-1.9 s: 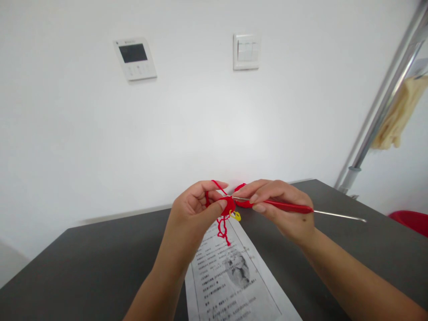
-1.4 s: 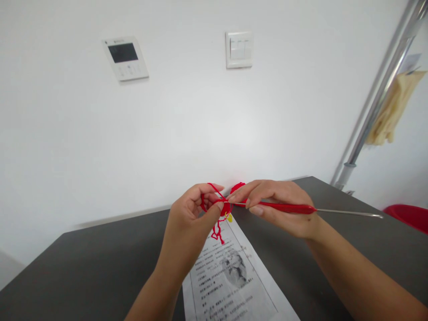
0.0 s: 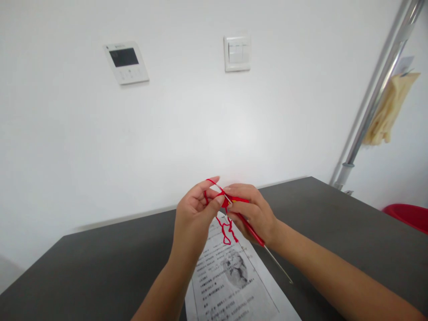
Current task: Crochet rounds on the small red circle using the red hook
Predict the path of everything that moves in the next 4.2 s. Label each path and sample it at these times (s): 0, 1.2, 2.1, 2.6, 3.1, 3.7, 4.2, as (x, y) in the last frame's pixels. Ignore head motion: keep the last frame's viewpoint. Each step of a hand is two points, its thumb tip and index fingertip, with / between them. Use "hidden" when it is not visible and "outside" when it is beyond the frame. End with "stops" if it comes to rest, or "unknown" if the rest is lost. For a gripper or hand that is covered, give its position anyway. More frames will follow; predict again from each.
red-handled metal crochet hook: (251, 232) (261, 210) (253, 216) (260, 210) (272, 207) (278, 210) (276, 200)
small red crochet circle with yellow stitch marker: (225, 201) (216, 207) (219, 195) (217, 206) (207, 204) (206, 209) (215, 208)
left hand: (225, 195)/(220, 180) (220, 204)/(222, 194) (220, 196)/(215, 178) (226, 204)/(231, 193) (213, 201)/(219, 184) (211, 208)/(221, 196) (224, 207)/(218, 204)
right hand: (229, 215)/(223, 209) (230, 210)/(220, 208) (229, 203)/(220, 200) (230, 210)/(221, 207) (238, 205)/(229, 204) (249, 213)/(239, 214) (248, 203)/(240, 202)

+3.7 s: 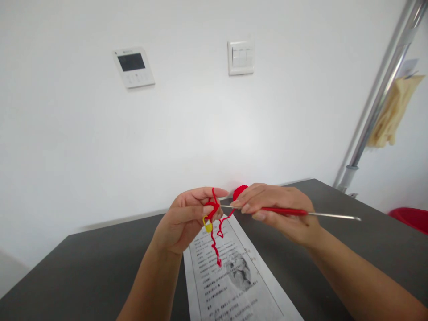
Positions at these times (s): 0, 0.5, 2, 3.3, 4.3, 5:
red-handled metal crochet hook: (284, 211) (281, 202) (285, 202) (291, 198) (274, 241) (257, 222)
small red crochet circle with yellow stitch marker: (212, 210) (220, 208) (226, 213) (228, 204) (232, 207) (215, 194)
left hand: (218, 209)/(227, 198) (230, 208)/(224, 205) (225, 207)/(225, 194) (220, 204)/(231, 201) (232, 199)/(224, 183) (209, 191)/(215, 180)
right hand: (255, 214)/(245, 215) (254, 204)/(246, 203) (260, 208)/(252, 214) (255, 200)/(248, 207) (242, 222)/(234, 215) (234, 209)/(223, 207)

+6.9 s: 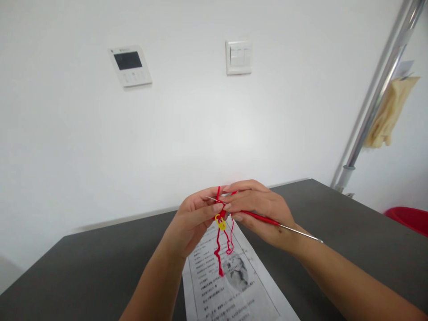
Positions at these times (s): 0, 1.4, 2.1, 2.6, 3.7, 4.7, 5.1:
red-handled metal crochet hook: (263, 219) (276, 200) (274, 213) (271, 199) (276, 219) (268, 217) (268, 217)
small red crochet circle with yellow stitch marker: (220, 210) (210, 213) (219, 206) (220, 208) (223, 208) (226, 205) (226, 205)
left hand: (229, 206)/(235, 193) (219, 213)/(222, 202) (226, 203)/(224, 191) (222, 204)/(222, 196) (216, 205)/(225, 198) (224, 199)/(220, 182) (224, 199)/(220, 183)
right hand: (232, 215)/(223, 213) (259, 203)/(250, 204) (240, 211)/(230, 212) (247, 200)/(239, 203) (241, 213)/(231, 218) (238, 213)/(233, 207) (237, 213)/(232, 206)

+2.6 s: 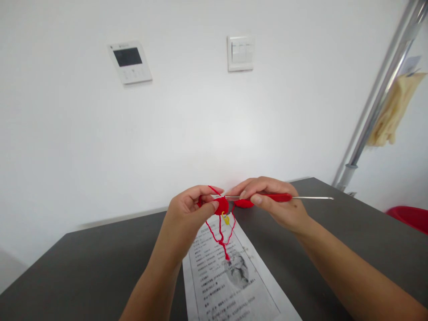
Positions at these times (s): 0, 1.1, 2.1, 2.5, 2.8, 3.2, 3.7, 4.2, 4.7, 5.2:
red-handled metal crochet hook: (273, 197) (278, 217) (270, 215) (270, 215) (271, 217) (269, 209) (278, 199) (271, 197) (284, 237) (280, 234)
small red crochet circle with yellow stitch marker: (221, 206) (224, 206) (227, 203) (227, 202) (215, 195) (213, 199) (221, 213) stops
left hand: (223, 201)/(224, 193) (217, 203)/(226, 195) (226, 196)/(222, 180) (226, 197)/(221, 181) (211, 192)/(210, 177) (205, 194)/(213, 184) (219, 205)/(222, 194) (223, 205)/(222, 193) (235, 210)/(234, 193) (232, 208)/(234, 191)
right hand: (249, 198)/(241, 200) (242, 210)/(232, 216) (239, 210)/(234, 205) (239, 211)/(234, 204) (238, 212)/(232, 205) (237, 206)/(233, 209) (261, 201)/(250, 208) (265, 190)/(247, 200) (246, 219)/(240, 223) (244, 216)/(238, 220)

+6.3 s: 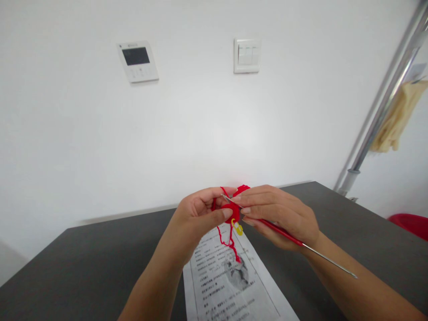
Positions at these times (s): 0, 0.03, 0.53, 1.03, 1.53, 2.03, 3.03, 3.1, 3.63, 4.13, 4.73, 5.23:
red-handled metal crochet hook: (282, 232) (282, 232) (286, 229) (288, 214) (284, 208) (287, 209) (274, 243) (272, 244) (281, 245) (289, 239) (285, 249) (284, 225)
small red crochet circle with yellow stitch marker: (231, 213) (232, 213) (229, 213) (226, 209) (226, 210) (224, 215) (219, 205) (219, 205) (223, 203) (225, 204) (228, 211) (234, 207)
left hand: (239, 210)/(239, 194) (239, 209)/(239, 194) (237, 210)/(238, 193) (231, 203)/(230, 190) (229, 205)/(229, 192) (229, 211)/(231, 196) (214, 202)/(217, 190) (213, 201)/(216, 190) (219, 202)/(227, 199) (221, 204)/(230, 202) (236, 207)/(232, 203) (239, 203)/(236, 208)
right hand: (245, 220)/(240, 218) (245, 220)/(240, 218) (248, 220)/(242, 219) (253, 214)/(249, 212) (255, 210)/(251, 205) (257, 213)/(253, 215) (241, 222)/(235, 227) (239, 222)/(234, 226) (241, 228)/(238, 228) (249, 221)/(246, 226) (243, 231)/(234, 226) (241, 206)/(249, 208)

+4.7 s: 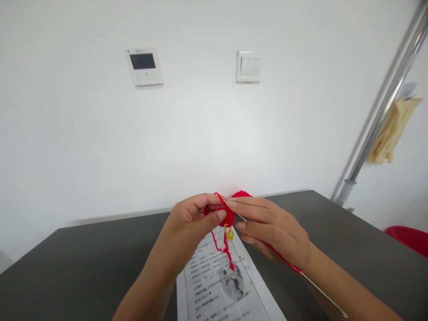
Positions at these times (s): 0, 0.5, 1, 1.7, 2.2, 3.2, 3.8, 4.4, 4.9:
red-handled metal crochet hook: (282, 258) (281, 233) (283, 227) (288, 238) (278, 244) (299, 232) (290, 244) (296, 243) (294, 239)
small red crochet circle with yellow stitch marker: (225, 217) (232, 213) (234, 212) (236, 215) (231, 216) (228, 218) (226, 214) (226, 214) (228, 211)
left hand: (234, 213)/(231, 209) (237, 209)/(234, 214) (241, 205)/(237, 211) (247, 212)/(240, 199) (236, 212)/(232, 200) (231, 213)/(228, 199) (225, 213)/(237, 216) (224, 210)/(232, 211) (229, 205)/(223, 195)
right hand: (241, 237)/(231, 232) (239, 212)/(247, 214) (239, 210)/(249, 211) (246, 215)/(249, 220) (245, 221)/(239, 222) (253, 221)/(250, 231) (245, 228)/(240, 235) (245, 224)/(241, 228) (252, 227)/(238, 222)

